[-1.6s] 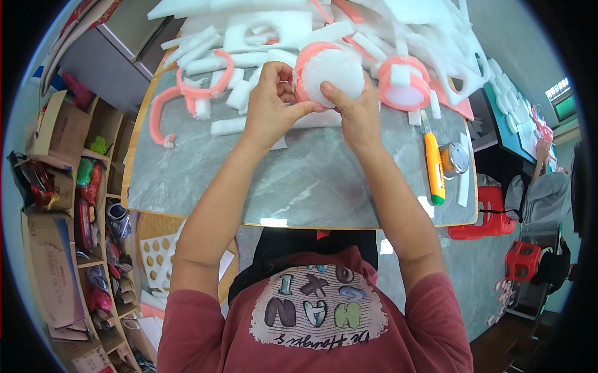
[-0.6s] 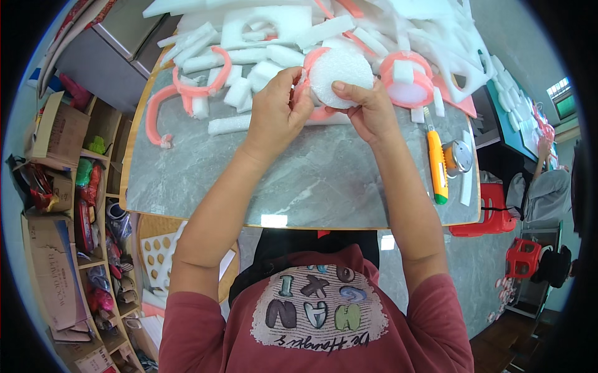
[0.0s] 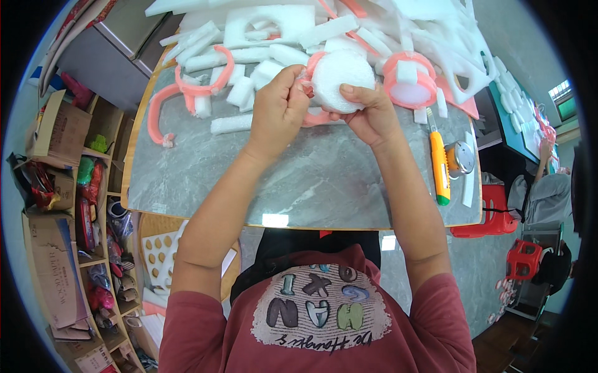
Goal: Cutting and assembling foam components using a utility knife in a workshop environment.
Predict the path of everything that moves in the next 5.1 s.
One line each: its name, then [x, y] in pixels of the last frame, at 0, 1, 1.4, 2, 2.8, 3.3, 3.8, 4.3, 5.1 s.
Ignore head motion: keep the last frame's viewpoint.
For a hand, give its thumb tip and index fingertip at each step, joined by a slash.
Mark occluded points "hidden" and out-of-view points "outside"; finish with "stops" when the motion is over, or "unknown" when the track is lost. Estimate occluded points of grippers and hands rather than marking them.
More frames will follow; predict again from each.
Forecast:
white foam disc: [342, 81] [348, 87] [388, 81] [364, 83] [331, 87] stops
pink foam ring strip: [307, 79] [313, 95] [238, 66] [305, 114] [316, 123] [287, 149] [294, 160] [299, 169] [300, 157]
yellow and green utility knife: [439, 164] [439, 164] [439, 164] [439, 164] [439, 164] [439, 164] [438, 160] [430, 181] [356, 235]
left hand: [301, 86]/[305, 72] [304, 84]/[319, 77] [237, 62]/[243, 57] [302, 84]/[297, 79] [306, 88]/[312, 91] [315, 134]/[328, 126] [331, 201]/[333, 182] [306, 212]/[308, 204] [322, 202]/[316, 195]
right hand: [344, 88]/[332, 72] [362, 99]/[330, 69] [398, 104]/[374, 62] [355, 70]/[367, 62] [330, 92]/[320, 102] [327, 180]/[335, 165] [426, 162]/[441, 151] [430, 181]/[438, 166] [361, 253]/[359, 215]

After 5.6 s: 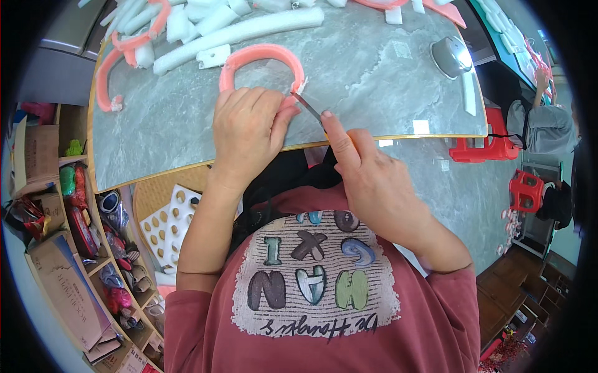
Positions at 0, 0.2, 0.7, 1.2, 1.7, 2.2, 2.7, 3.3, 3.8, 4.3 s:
pink foam ring strip: [262, 76] [262, 75] [257, 75] [254, 78] [252, 77] [249, 68] [157, 45] [141, 25] stops
yellow and green utility knife: [336, 142] [347, 143] [332, 137] [334, 136] [324, 128] [344, 124] [404, 105] [399, 93] [392, 59] [408, 60]
left hand: [291, 110]/[281, 106] [290, 110]/[280, 105] [284, 109]/[276, 108] [282, 106]/[277, 107] [278, 106]/[274, 105] [263, 99]/[258, 101] [68, 84]/[106, 65] [95, 35]/[85, 42] outside outside
right hand: [350, 173]/[335, 116] [349, 173]/[331, 116] [339, 164]/[313, 109] [341, 162]/[315, 112] [326, 150]/[303, 104] [350, 150]/[330, 103] [395, 79]/[385, 62] [395, 74]/[391, 42] [371, 62]/[362, 46] outside

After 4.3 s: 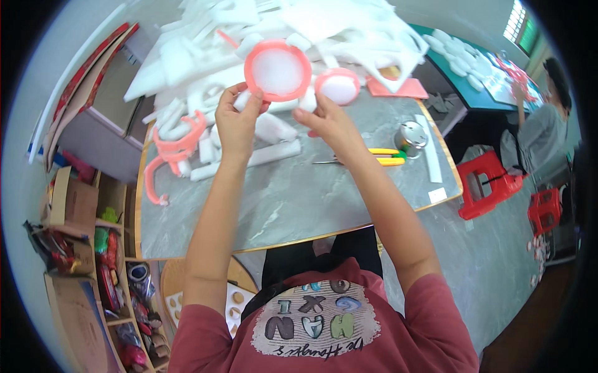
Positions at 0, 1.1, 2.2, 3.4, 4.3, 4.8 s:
pink-rimmed white foam disc: [278, 71] [285, 96] stops
left hand: [260, 92]/[252, 85] [275, 137]/[265, 118] [283, 138]/[251, 121] [265, 132]/[263, 116] [271, 133]/[256, 127] [267, 134]/[260, 127]
right hand: [296, 114]/[300, 98] [283, 105]/[283, 108] [276, 112]/[275, 129] [287, 109]/[281, 108] [264, 132]/[269, 115] [271, 120]/[274, 116]

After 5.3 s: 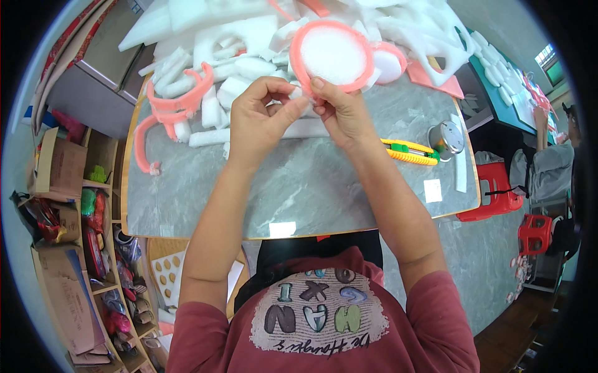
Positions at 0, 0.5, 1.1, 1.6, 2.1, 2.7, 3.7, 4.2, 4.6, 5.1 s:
pink-rimmed white foam disc: [332, 57] [308, 63] [305, 82] [302, 84] [310, 66] [311, 76] [302, 96] [304, 94] [317, 73] [308, 73]
small white foam block: hidden hidden hidden hidden hidden hidden hidden hidden [280, 79] [262, 81]
left hand: [303, 103]/[293, 91] [295, 98]/[255, 77] [300, 107]/[285, 97] [299, 110]/[293, 95] [300, 105]/[278, 90] [284, 102]/[288, 97] [287, 111]/[282, 96] [294, 108]/[286, 98] [309, 94]/[269, 70] [288, 86]/[275, 88]
right hand: [313, 81]/[316, 71] [318, 99]/[314, 65] [308, 107]/[298, 69] [314, 104]/[297, 66] [298, 106]/[308, 81] [306, 104]/[301, 81] [304, 104]/[302, 90] [300, 103]/[305, 92] [310, 93]/[317, 84] [296, 99]/[304, 89]

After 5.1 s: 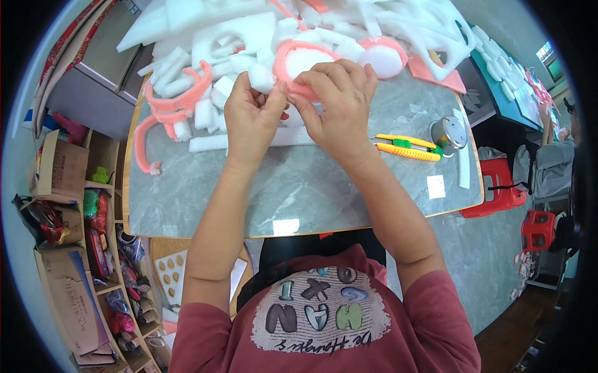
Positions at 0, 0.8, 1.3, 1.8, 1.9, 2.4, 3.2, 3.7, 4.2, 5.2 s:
pink-rimmed white foam disc: [306, 69] [294, 66] [313, 64] [311, 66] [310, 68] [311, 61] [304, 83] [323, 60] [298, 70] [319, 61]
small white foam block: [261, 78] [264, 84] [281, 96] [283, 97] [285, 96] [276, 88] [275, 106] [230, 87] hidden hidden
small white foam block: hidden hidden hidden hidden hidden hidden hidden [294, 35] [252, 71] [272, 90]
left hand: [286, 83]/[273, 85] [278, 83]/[278, 73] [296, 96]/[286, 81] [297, 98]/[287, 81] [298, 100]/[288, 81] [289, 94]/[279, 67] [290, 116]/[284, 99] [259, 98]/[249, 69] [276, 82]/[260, 68] [289, 91]/[281, 73]
right hand: [295, 96]/[303, 85] [298, 91]/[301, 88] [302, 85]/[311, 87] [304, 82]/[312, 83] [312, 77]/[307, 83] [311, 75]/[309, 72] [309, 103]/[299, 100] [337, 82]/[336, 68] [334, 99]/[321, 79] [303, 96]/[307, 78]

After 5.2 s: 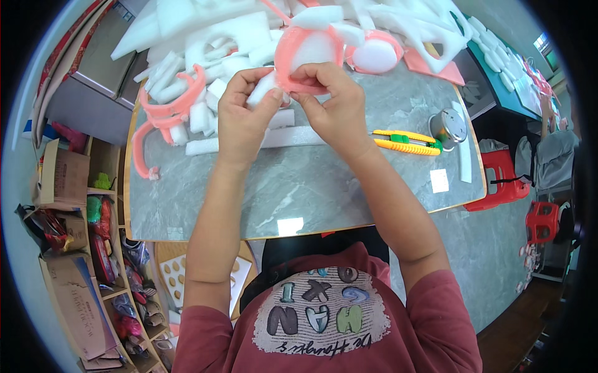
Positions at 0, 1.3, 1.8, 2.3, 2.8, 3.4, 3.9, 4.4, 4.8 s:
pink-rimmed white foam disc: [309, 59] [315, 54] [316, 57] [314, 49] [318, 54] [286, 84] [296, 72] [300, 76] [319, 70]
small white foam block: [263, 90] [280, 87] [283, 90] [279, 91] [264, 101] hidden hidden hidden hidden
left hand: [280, 90]/[272, 72] [298, 93]/[288, 85] [297, 97]/[295, 82] [288, 90]/[291, 87] [249, 85]/[264, 82] [292, 97]/[237, 47] [289, 90]/[262, 74] [264, 88]/[262, 78] [273, 84]/[273, 68]
right hand: [296, 95]/[298, 76] [296, 85]/[299, 77] [307, 77]/[301, 78] [301, 84]/[299, 75] [341, 56]/[320, 50] [317, 99]/[299, 86] [302, 97]/[297, 78] [293, 105]/[289, 88] [294, 94]/[299, 87]

